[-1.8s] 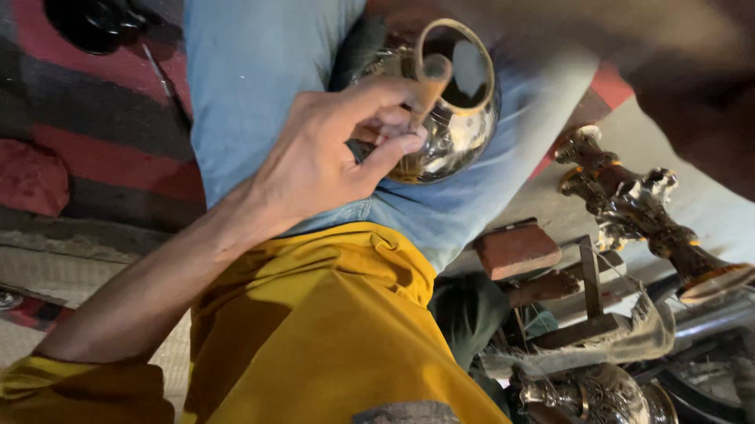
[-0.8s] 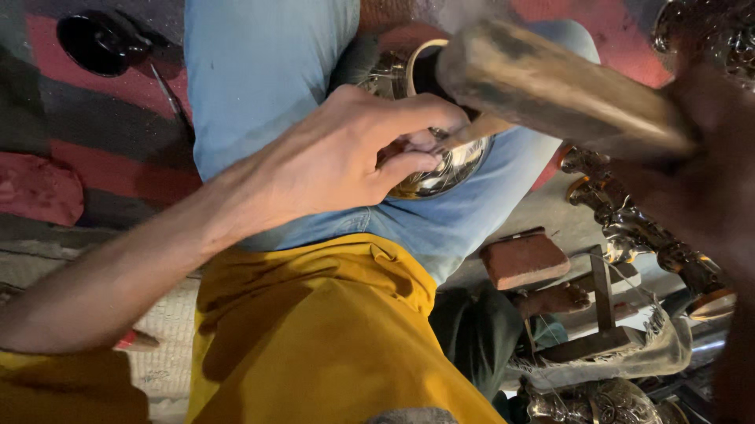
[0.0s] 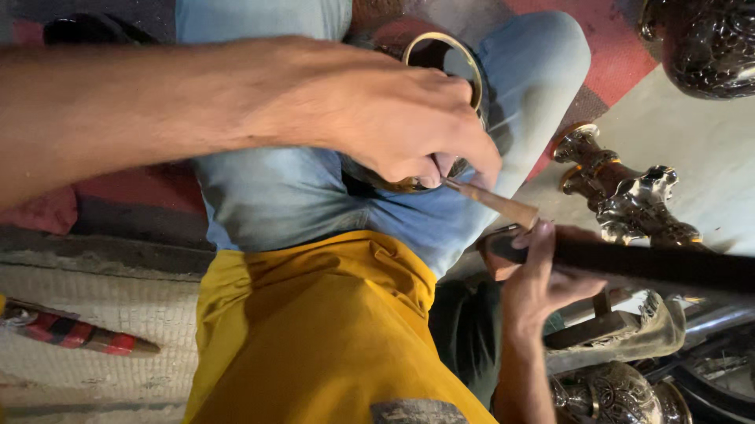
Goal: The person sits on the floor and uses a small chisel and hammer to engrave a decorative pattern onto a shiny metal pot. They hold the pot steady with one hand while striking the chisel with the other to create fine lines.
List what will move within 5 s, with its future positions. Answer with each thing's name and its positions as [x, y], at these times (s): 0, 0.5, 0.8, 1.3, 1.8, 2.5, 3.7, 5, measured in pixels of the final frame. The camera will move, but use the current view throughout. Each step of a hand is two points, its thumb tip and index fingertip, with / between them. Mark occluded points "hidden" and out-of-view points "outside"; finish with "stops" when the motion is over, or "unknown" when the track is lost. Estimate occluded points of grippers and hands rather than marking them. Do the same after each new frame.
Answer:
small chisel with wooden handle: [492, 201] [515, 192] [487, 133] [487, 139] [438, 117] [453, 106] [492, 197] [490, 162]
wooden mallet stick: [637, 264] [608, 233] [637, 172] [670, 157] [558, 63] [619, 74] [562, 221] [666, 168]
left hand: [427, 186]/[482, 187] [449, 179]/[501, 170] [437, 167]/[474, 127] [432, 165]/[469, 129] [416, 150]/[428, 109] [425, 152]/[428, 115] [432, 186]/[479, 184] [434, 172]/[474, 149]
right hand: [544, 226]/[567, 230] [509, 233]/[524, 231] [547, 193]/[557, 189] [600, 164]/[616, 177] [608, 129]/[617, 132] [556, 125]/[570, 129] [531, 227]/[576, 226] [601, 184]/[610, 189]

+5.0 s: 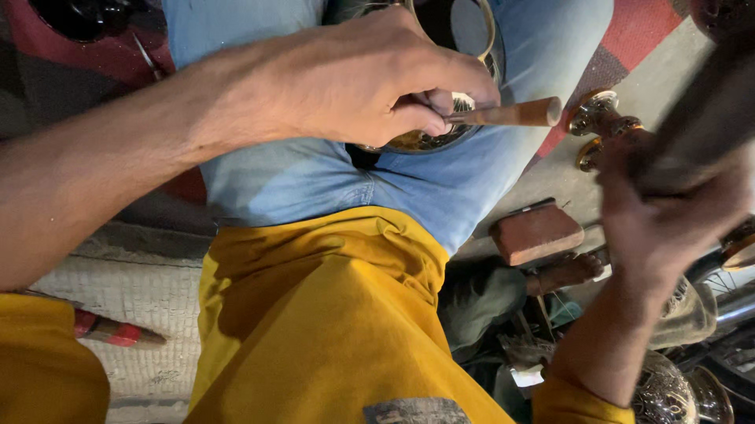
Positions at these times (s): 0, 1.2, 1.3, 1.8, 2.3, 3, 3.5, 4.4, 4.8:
small chisel with wooden handle: [505, 115] [479, 93] [479, 88] [496, 120] [496, 166] [492, 127] [466, 123] [457, 125] [459, 5]
wooden mallet stick: [702, 118] [596, 49] [706, 35] [674, 122] [669, 218] [691, 136] [697, 96] [559, 108] [671, 159]
left hand: [444, 131]/[486, 102] [439, 128]/[456, 88] [440, 128]/[459, 83] [444, 136]/[481, 108] [447, 152]/[490, 146] [441, 141]/[477, 113] [426, 146]/[450, 112] [424, 142]/[445, 110] [454, 74]/outside
right hand: [627, 143]/[637, 147] [627, 106]/[645, 86] [632, 107]/[651, 89] [615, 142]/[647, 137] [551, 194]/[597, 195] [601, 175]/[629, 170] [648, 168]/[678, 152] [611, 152]/[628, 147] [568, 157]/[598, 133]

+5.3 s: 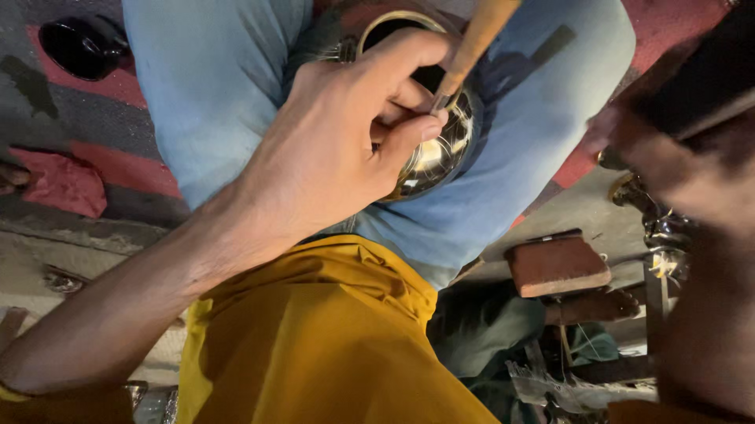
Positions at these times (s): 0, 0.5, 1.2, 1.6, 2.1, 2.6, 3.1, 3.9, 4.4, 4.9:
small chisel with wooden handle: [472, 49] [476, 49] [480, 78] [491, 102] [519, 151] [496, 231] [498, 88] [454, 86] [452, 109] [500, 143]
wooden mallet stick: [702, 88] [702, 21] [676, 26] [705, 75] [626, 147] [628, 312] [657, 167] outside [578, 45] [672, 115]
left hand: [438, 118]/[453, 48] [429, 123]/[446, 48] [429, 140]/[449, 89] [435, 152]/[461, 110] [448, 168]/[506, 137] [482, 180]/[537, 179] [453, 138]/[481, 88] [420, 150]/[426, 98] [418, 158]/[430, 112] [437, 169]/[474, 137]
right hand: [619, 123]/[620, 119] [614, 87]/[622, 83] [638, 103]/[656, 106] [628, 137]/[661, 109] [594, 189]/[629, 168] [511, 243]/[526, 246] [558, 184]/[583, 173] [629, 122]/[637, 113] [635, 129]/[641, 107] [602, 181]/[639, 173]

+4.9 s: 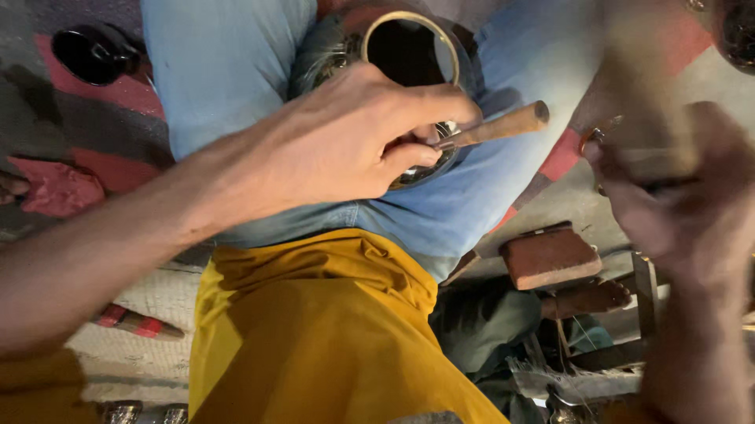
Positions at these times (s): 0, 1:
small chisel with wooden handle: [493, 127] [475, 222]
wooden mallet stick: [646, 100] [546, 246]
left hand: [436, 156]/[469, 123] [492, 172]/[536, 162]
right hand: [588, 165]/[621, 156] [490, 235]/[500, 244]

